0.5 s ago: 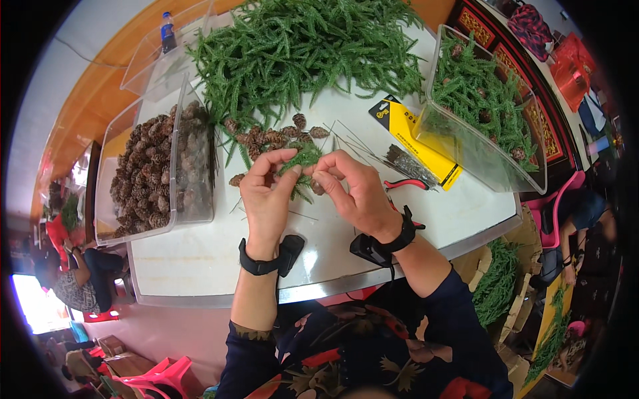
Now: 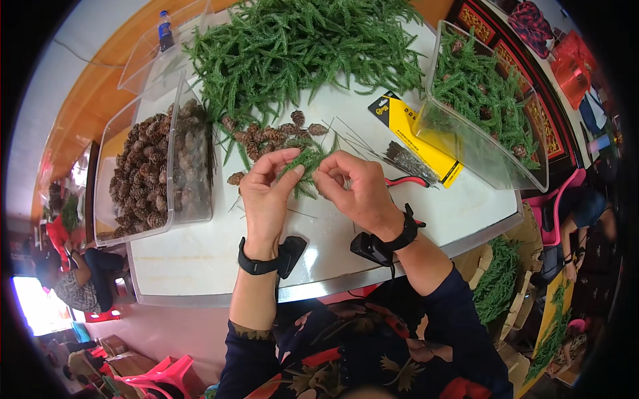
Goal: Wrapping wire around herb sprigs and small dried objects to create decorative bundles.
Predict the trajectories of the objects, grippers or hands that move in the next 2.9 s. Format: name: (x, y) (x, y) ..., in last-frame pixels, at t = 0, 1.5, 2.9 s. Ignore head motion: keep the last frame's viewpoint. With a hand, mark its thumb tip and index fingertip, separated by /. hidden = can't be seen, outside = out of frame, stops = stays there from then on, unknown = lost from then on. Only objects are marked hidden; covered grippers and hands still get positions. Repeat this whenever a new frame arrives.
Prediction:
green sprig bundle with wired pine cone: (306, 168) (307, 171) (321, 175)
left hand: (300, 171)/(295, 152) (291, 159)/(298, 152) (313, 168)/(315, 162)
right hand: (320, 176)/(326, 176) (328, 174)/(328, 171) (332, 165)/(337, 162)

